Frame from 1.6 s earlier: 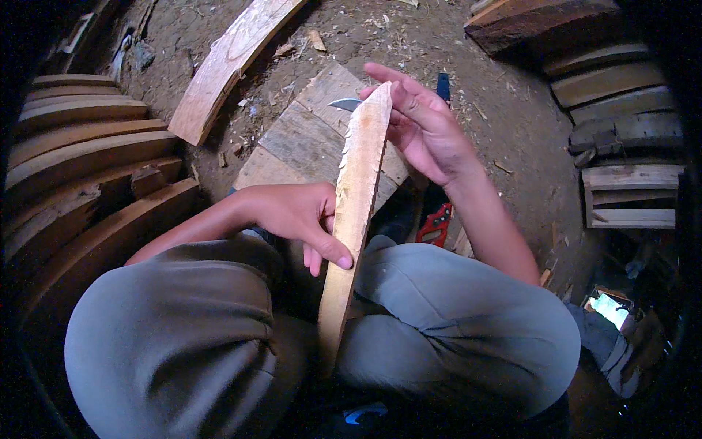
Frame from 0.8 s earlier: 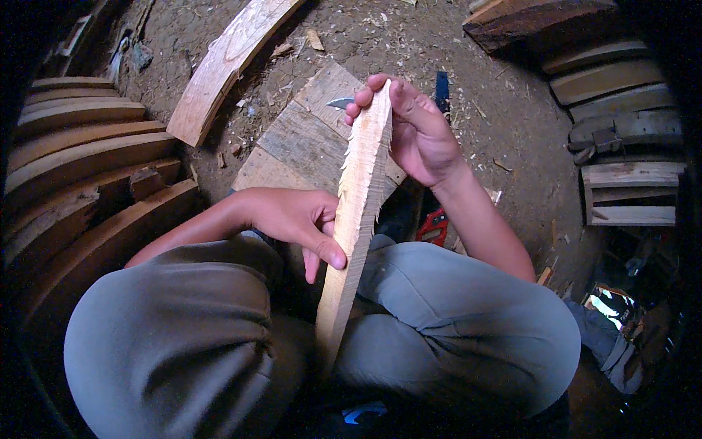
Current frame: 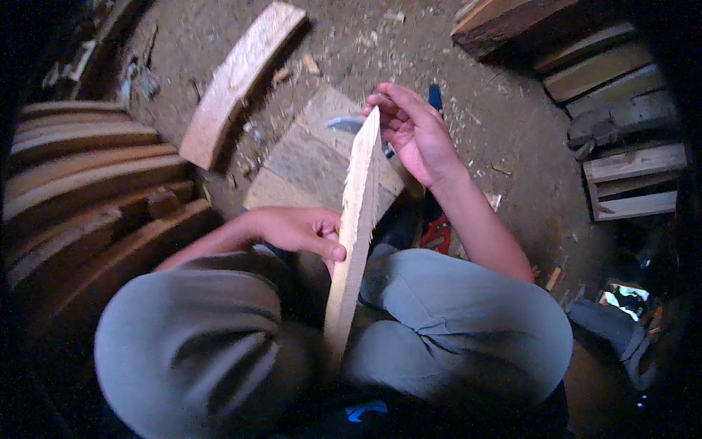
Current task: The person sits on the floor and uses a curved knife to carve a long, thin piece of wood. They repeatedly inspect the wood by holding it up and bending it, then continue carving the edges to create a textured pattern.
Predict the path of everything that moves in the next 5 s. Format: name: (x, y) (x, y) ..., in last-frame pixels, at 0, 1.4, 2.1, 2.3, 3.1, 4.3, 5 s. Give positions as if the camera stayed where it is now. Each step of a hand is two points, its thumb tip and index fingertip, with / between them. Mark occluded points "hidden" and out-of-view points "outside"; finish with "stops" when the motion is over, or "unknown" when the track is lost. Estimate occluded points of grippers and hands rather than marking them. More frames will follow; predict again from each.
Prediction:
pointed notched wooden stick: (356, 225) outside hidden hidden hidden hidden hidden
right hand: (399, 93)/(380, 89) (511, 13)/(507, 2) (528, 5)/outside outside (515, 21)/outside (570, 29)/(571, 9) (609, 41)/(613, 34)

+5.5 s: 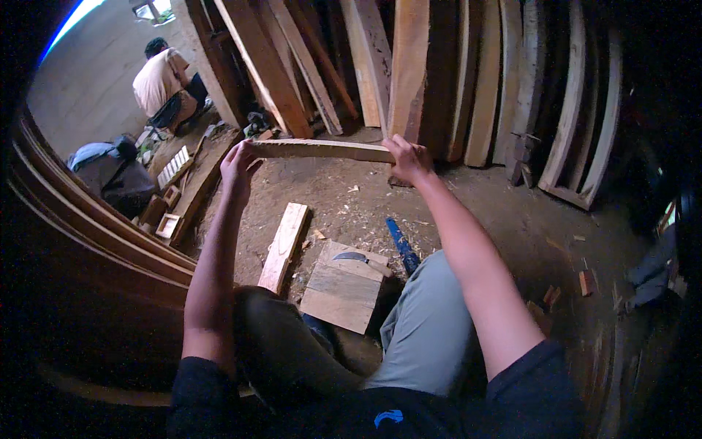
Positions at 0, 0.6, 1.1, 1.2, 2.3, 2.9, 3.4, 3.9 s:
pointed notched wooden stick: (322, 148) (325, 144) (335, 148) (333, 147) (378, 81) (367, 85) (317, 128) (310, 157)
left hand: (244, 142)/(251, 138) (252, 144)/(249, 139) (259, 150)/(252, 146) (256, 149)/(248, 146) (268, 158)/(264, 153) (275, 161)/(273, 156) (279, 155)/(281, 152) (283, 172)/(276, 161)
right hand: (396, 159)/(388, 144) (392, 158)/(396, 145) (404, 157)/(404, 146) (403, 157)/(404, 145) (384, 144)/(389, 147) (371, 152)/(379, 152) (344, 176)/(351, 175) (346, 193)/(356, 184)

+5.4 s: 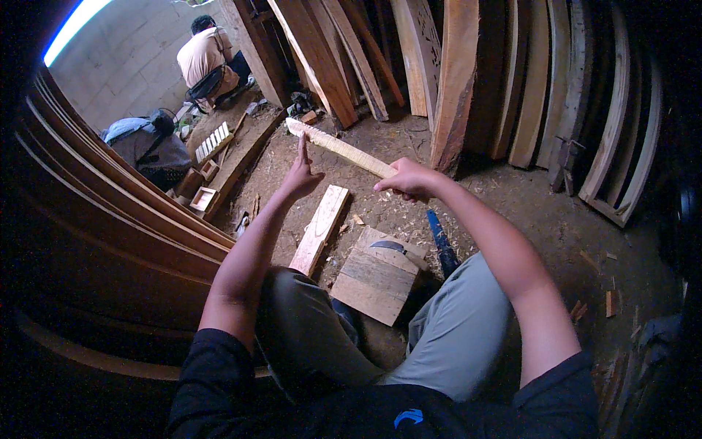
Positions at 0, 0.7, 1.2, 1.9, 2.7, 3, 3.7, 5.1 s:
pointed notched wooden stick: (349, 153) (350, 151) (350, 146) (349, 146) (341, 139) (340, 129) (327, 119) (332, 129)
left hand: (323, 174)/(300, 133) (322, 173)/(298, 137) (322, 176)/(306, 137) (321, 173)/(299, 138) (317, 139)/(321, 138) (317, 133)/(322, 135) (302, 116)/(312, 115) (252, 117)/(258, 115)
right hand: (376, 188)/(390, 185) (381, 187)/(391, 182) (385, 184)/(393, 174) (386, 184)/(395, 174) (384, 168)/(391, 153) (390, 165)/(395, 148) (383, 158)/(388, 145) (401, 156)/(402, 142)

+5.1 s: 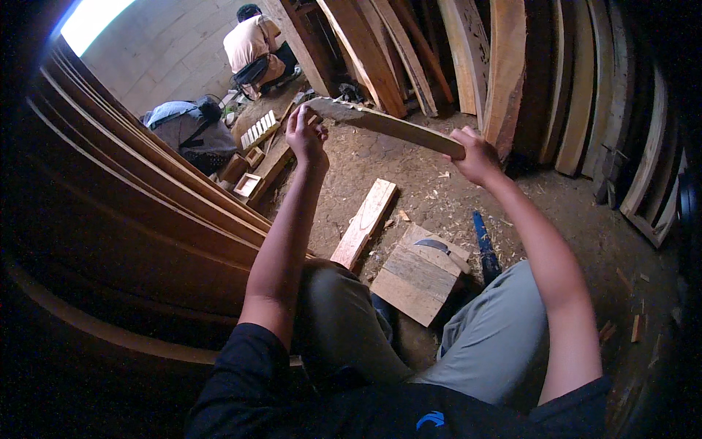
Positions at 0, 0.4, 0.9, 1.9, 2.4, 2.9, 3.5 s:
pointed notched wooden stick: (384, 123) (391, 120) (404, 117) (406, 119) (404, 119) stops
left hand: (301, 107)/(307, 105) (306, 104)/(313, 102) (321, 99)/(327, 96) (328, 102)/(329, 92) (326, 102)/(330, 91) (317, 101)/(321, 93) (319, 98)/(323, 87)
right hand: (452, 155)/(454, 140) (465, 144)/(468, 131) (473, 152)/(475, 144) (470, 169)/(471, 161) (467, 172)/(465, 161) (461, 178)/(459, 167) (460, 178)/(455, 164)

